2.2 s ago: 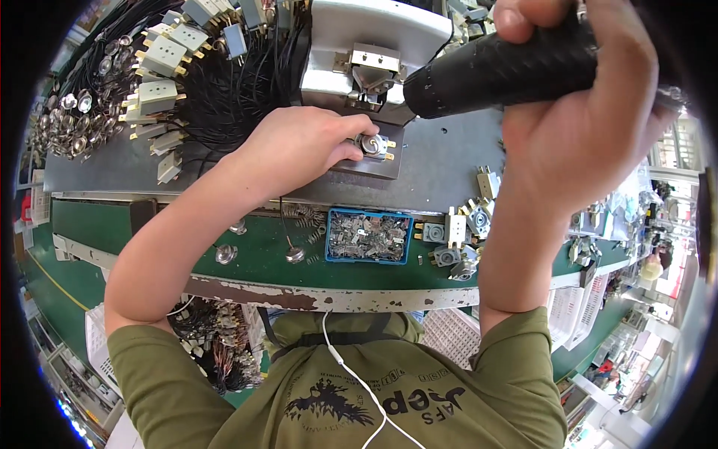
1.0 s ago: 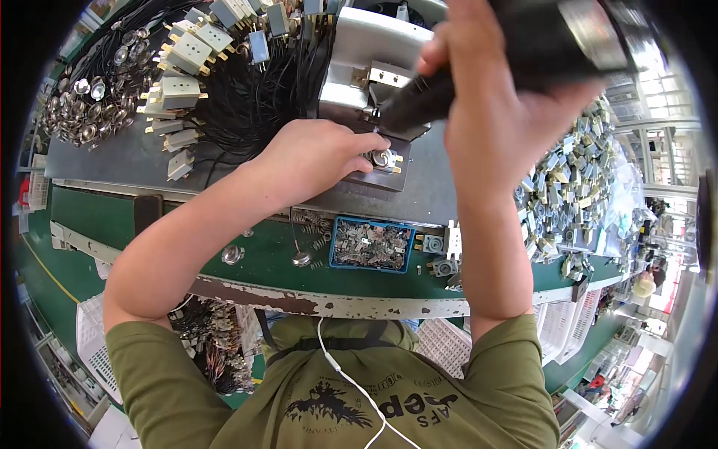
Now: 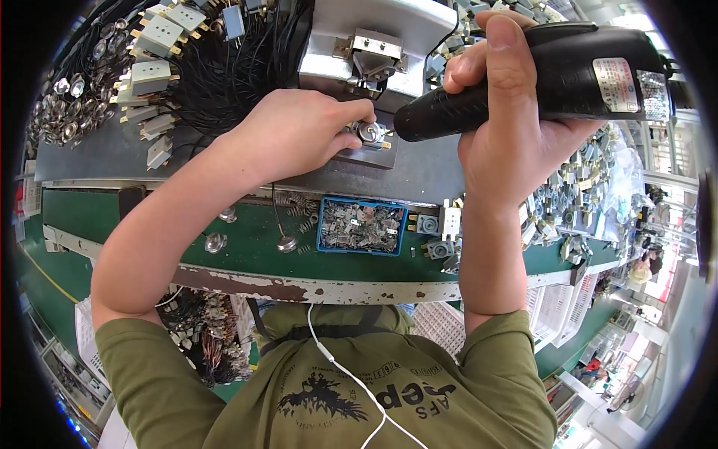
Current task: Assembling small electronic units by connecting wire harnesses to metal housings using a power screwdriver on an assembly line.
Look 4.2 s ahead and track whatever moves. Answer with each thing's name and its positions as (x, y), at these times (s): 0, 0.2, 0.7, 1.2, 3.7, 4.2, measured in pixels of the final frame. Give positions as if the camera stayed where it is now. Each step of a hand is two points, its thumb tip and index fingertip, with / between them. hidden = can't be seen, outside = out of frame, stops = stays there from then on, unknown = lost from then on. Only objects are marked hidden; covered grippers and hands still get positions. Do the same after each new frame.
black power screwdriver: (538, 81) (537, 82) (493, 84) (500, 82) (490, 45) (446, 43)
left hand: (352, 142)/(359, 121) (354, 144)/(359, 122) (351, 139)/(359, 117) (352, 142)/(362, 121) (339, 144)/(340, 135) (353, 136)/(343, 120)
right hand: (479, 20)/(491, 24) (497, 37)/(505, 23) (436, 22)/outside (401, 40)/(434, 13) (371, 4)/outside outside

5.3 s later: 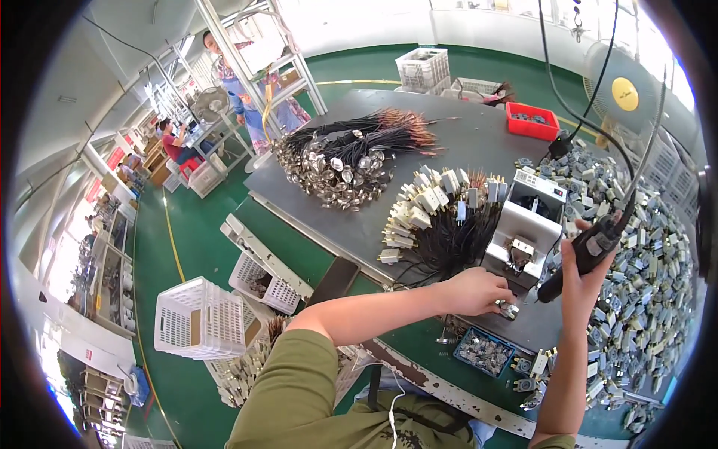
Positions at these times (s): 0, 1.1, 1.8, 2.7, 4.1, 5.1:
black power screwdriver: (583, 256) (581, 228) stops
grey pronged housing with wire harness: (506, 309) (454, 238) (423, 231) (422, 228) (511, 290) (511, 290)
left hand: (492, 313)/(508, 304) (456, 243)/(455, 226) (430, 233)/(424, 214) (434, 231)/(426, 213) (372, 264)/(365, 234) (251, 329)/(245, 326)
right hand: (569, 241)/(597, 223) (545, 300)/(582, 270) (541, 303)/(565, 275) (540, 308)/(555, 283) (564, 359)/(594, 332) (607, 385)/(634, 374)

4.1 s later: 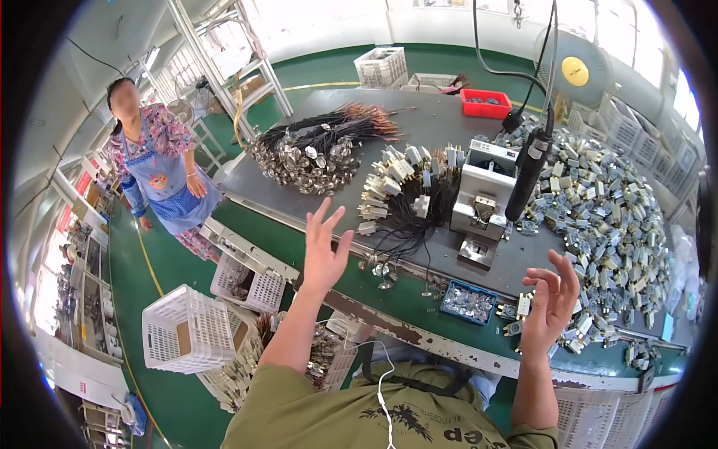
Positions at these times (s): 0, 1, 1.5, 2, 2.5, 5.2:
grey pronged housing with wire harness: (422, 205) (422, 205) (422, 205) (478, 247) (415, 178) hidden
left hand: (352, 233)/(344, 206) (240, 330)/(234, 328) (270, 332)/(269, 329) (282, 340)/(281, 339) (285, 348)/(284, 345) (309, 350)/(306, 345)
right hand: (543, 285)/(563, 254) (594, 311)/(620, 300) (492, 271)/(498, 246) (476, 263)/(483, 244) (417, 191)/(416, 167) unknown

